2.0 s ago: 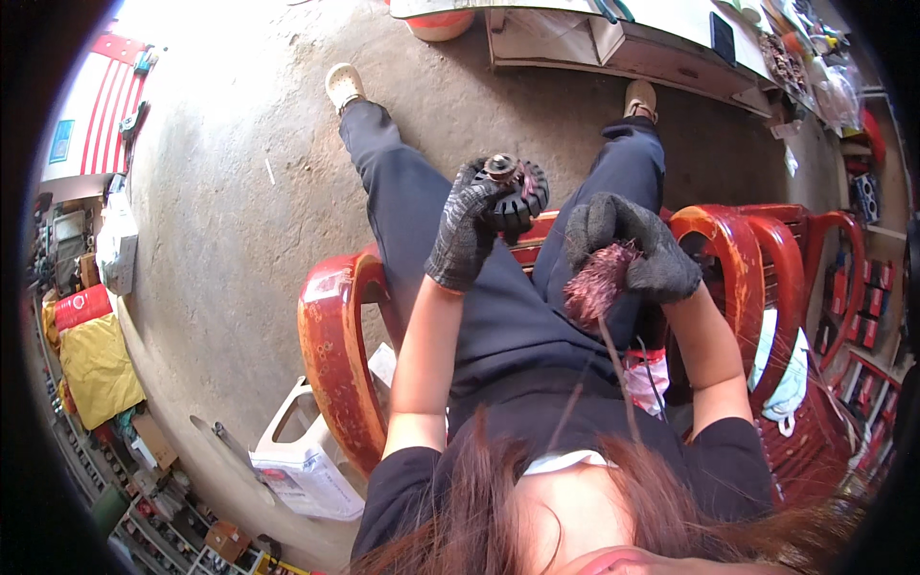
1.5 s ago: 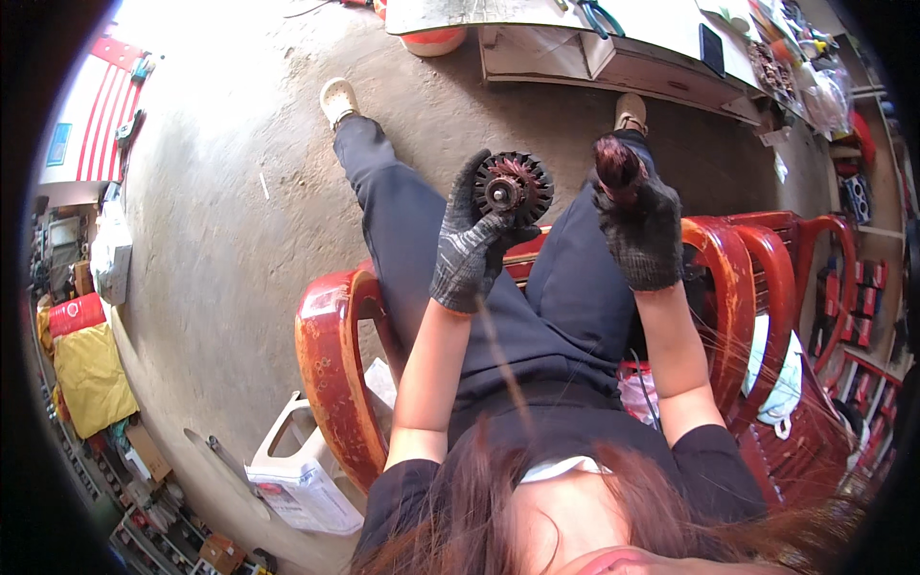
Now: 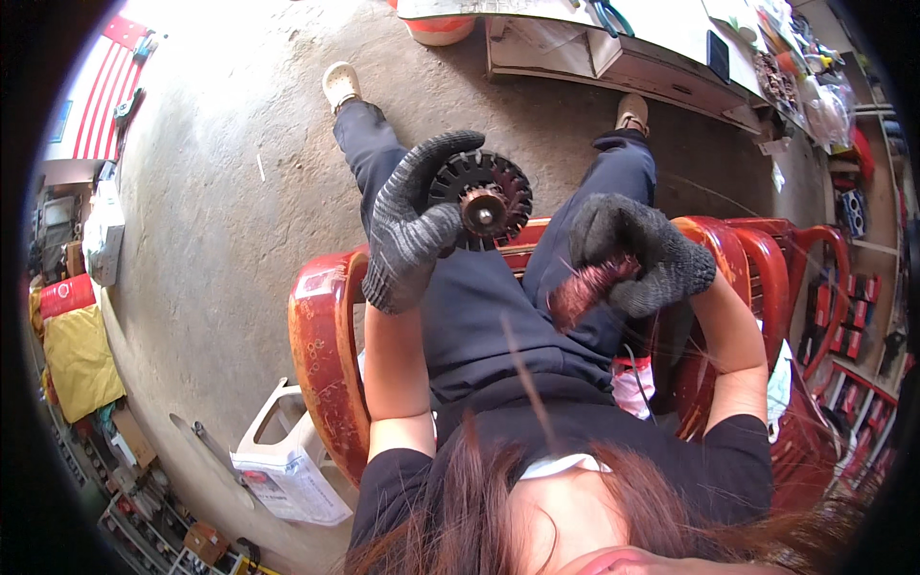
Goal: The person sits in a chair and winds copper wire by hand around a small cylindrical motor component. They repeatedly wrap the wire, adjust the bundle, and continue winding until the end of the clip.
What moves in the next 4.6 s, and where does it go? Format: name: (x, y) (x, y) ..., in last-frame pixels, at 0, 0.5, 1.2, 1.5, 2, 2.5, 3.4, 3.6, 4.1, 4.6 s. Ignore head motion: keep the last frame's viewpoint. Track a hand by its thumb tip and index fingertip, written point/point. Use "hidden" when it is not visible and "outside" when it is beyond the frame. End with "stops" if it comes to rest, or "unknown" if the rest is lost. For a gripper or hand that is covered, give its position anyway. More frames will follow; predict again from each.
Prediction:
slotted metal motor rotor: (482, 201) (503, 150) (505, 189) (478, 173) (508, 179) (503, 203) (496, 173) (507, 181) (491, 173) (512, 184)
copper wire bundle: (591, 287) (638, 199) (586, 175) (603, 257) (601, 150) (641, 110) (619, 157) (591, 120) (549, 253) (649, 152)
left hand: (476, 212)/(463, 136) (492, 161)/(488, 132) (503, 220)/(467, 141) (463, 180)/(449, 140) (494, 181)/(491, 171) (484, 199)/(488, 176) (473, 168)/(473, 147) (502, 192)/(470, 155) (465, 169)/(465, 138) (494, 182)/(501, 162)
right hand: (610, 307)/(596, 260) (676, 197)/(634, 148) (594, 191)/(590, 158) (617, 273)/(611, 215) (625, 165)/(595, 134) (640, 124)/(669, 109) (648, 172)/(640, 129) (595, 140)/(621, 115) (563, 261)/(548, 220) (676, 158)/(633, 133)

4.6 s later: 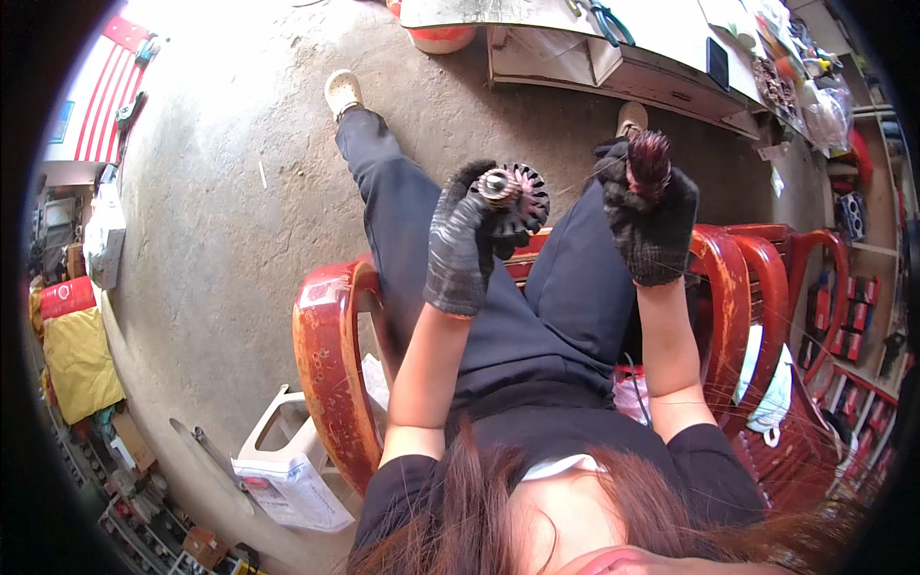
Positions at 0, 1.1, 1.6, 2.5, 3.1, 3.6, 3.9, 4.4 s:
slotted metal motor rotor: (513, 197) (514, 194) (509, 188) (504, 202) (509, 189) (511, 204) (521, 220) (507, 191)
copper wire bundle: (648, 164) (537, 246) (531, 250) (591, 181) (551, 267) (626, 189) (618, 142) (559, 264)
left hand: (496, 195)/(502, 174) (494, 185)/(513, 182) (483, 179)/(509, 181) (508, 215)/(475, 165) (490, 180)/(495, 165) (477, 192)/(501, 189) (513, 222)/(498, 179) (493, 199)/(489, 152)
right hand: (675, 169)/(632, 145) (543, 266)/(555, 220) (526, 287)/(542, 209) (581, 203)/(609, 166) (555, 301)/(557, 236) (636, 223)/(629, 188) (602, 162)/(638, 137) (566, 279)/(553, 241)

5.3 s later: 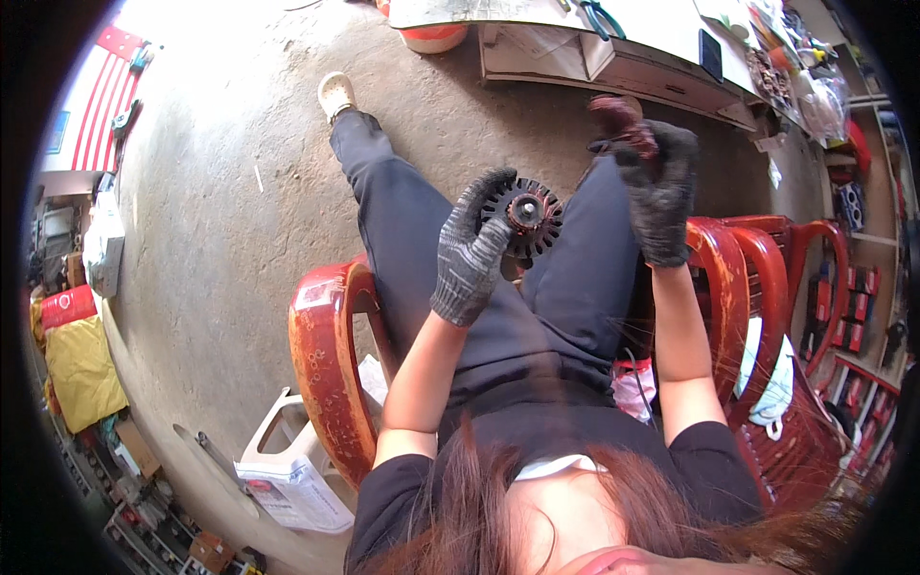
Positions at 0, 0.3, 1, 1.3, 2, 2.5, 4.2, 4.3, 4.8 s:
slotted metal motor rotor: (522, 218) (517, 208) (482, 203) (465, 209) (488, 19) outside outside stops
copper wire bundle: (628, 129) (553, 250) (661, 276) (669, 179) (626, 177) (612, 160) (585, 203) (578, 211) (627, 198)
left hand: (511, 216)/(505, 178) (501, 213)/(492, 163) (465, 195)/(480, 196) (439, 203)/(459, 204) (482, 17)/(473, 4) outside (547, 174)/(529, 125) (557, 185)/(551, 112) (546, 199)/(558, 184)
right hand: (616, 147)/(647, 128) (563, 270)/(550, 233) (690, 236)/(653, 214) (702, 199)/(675, 153) (646, 188)/(629, 168) (626, 158)/(612, 161) (600, 196)/(568, 213) (591, 200)/(565, 216) (666, 200)/(617, 160)

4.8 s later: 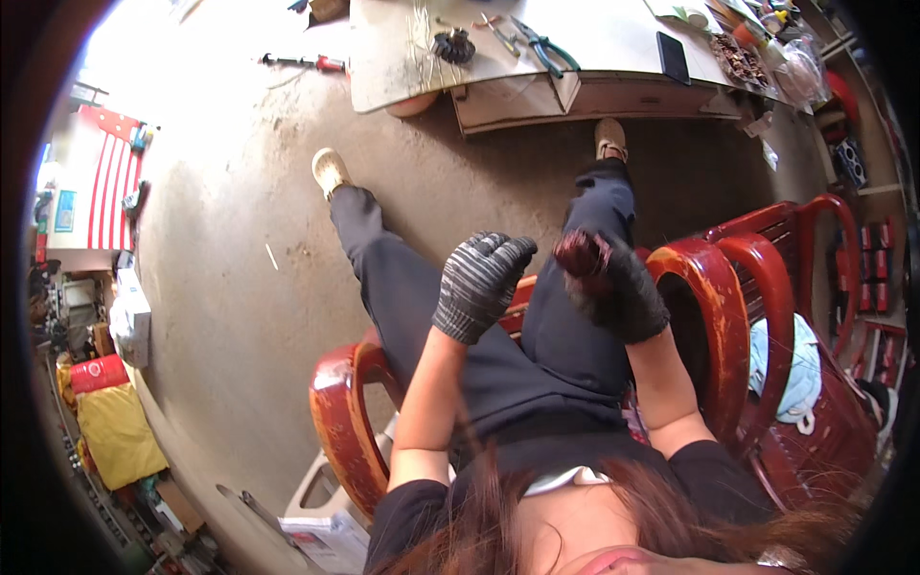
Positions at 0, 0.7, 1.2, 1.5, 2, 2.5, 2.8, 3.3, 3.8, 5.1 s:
copper wire bundle: (584, 259) (590, 217) (581, 214) (552, 229) (541, 322) (540, 228) (558, 328) (556, 216) (560, 232) (556, 244)
left hand: (519, 264)/(528, 248) (549, 328)/(556, 317) (500, 314)/(504, 300) (513, 333)/(515, 315) (509, 291)/(516, 270) (510, 275)/(507, 263) (517, 292)/(522, 273) (538, 252)/(542, 239) (503, 248)/(489, 203) (552, 278)/(525, 213)
right hand: (623, 252)/(570, 221) (589, 240)/(605, 208) (574, 247)/(605, 201) (556, 257)/(568, 213) (554, 358)/(543, 296) (549, 257)/(547, 212) (569, 351)/(556, 286) (551, 244)/(576, 198) (587, 223)/(555, 238) (584, 253)/(553, 250)

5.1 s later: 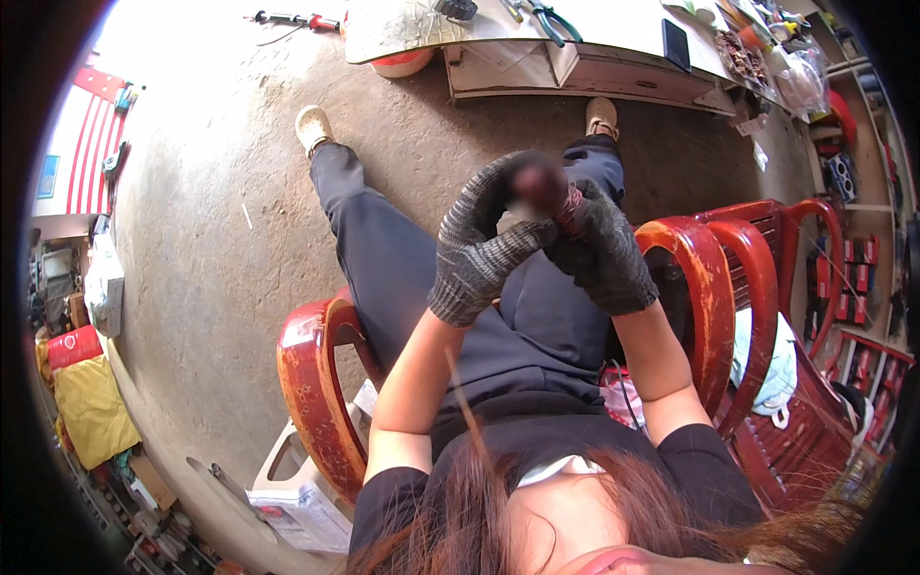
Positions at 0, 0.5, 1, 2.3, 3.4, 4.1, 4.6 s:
copper wire bundle: (552, 196) (564, 211) (582, 211) (594, 208) (588, 208) (569, 211) (565, 221)
left hand: (546, 231)/(521, 164) (554, 254)/(526, 177) (561, 253)/(544, 181) (553, 222)/(553, 199) (547, 233)/(549, 220) (546, 224)/(538, 206) (552, 232)/(544, 205)
right hand: (583, 205)/(547, 203) (554, 238)/(570, 198) (616, 200)/(564, 205) (609, 186)/(570, 212) (621, 191)/(570, 194) (572, 219)/(597, 169) (567, 245)/(573, 190)

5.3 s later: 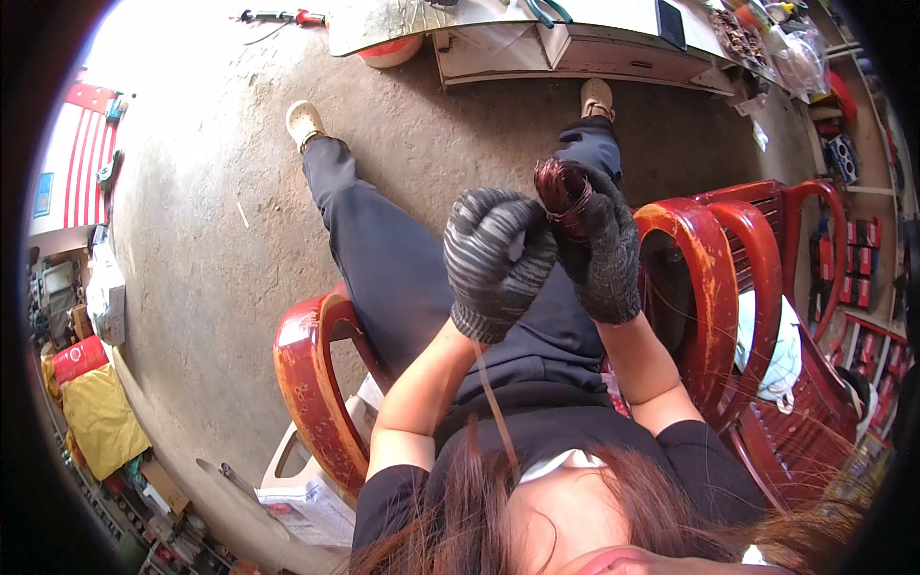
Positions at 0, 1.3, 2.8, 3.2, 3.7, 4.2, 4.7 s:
copper wire bundle: (565, 198) (563, 188) (561, 181) (562, 177) (528, 182) (543, 180) (549, 184)
left hand: (541, 227)/(538, 215) (538, 213)/(525, 204) (509, 242)/(506, 224) (477, 223)/(484, 211) (509, 218)/(505, 204) (501, 206)/(513, 190) (502, 211)/(507, 182)
right hand: (599, 190)/(563, 160) (571, 222)/(581, 169) (602, 179)/(524, 181) (604, 180)/(520, 188) (536, 221)/(541, 164) (528, 204)/(555, 160) (530, 212)/(557, 174)

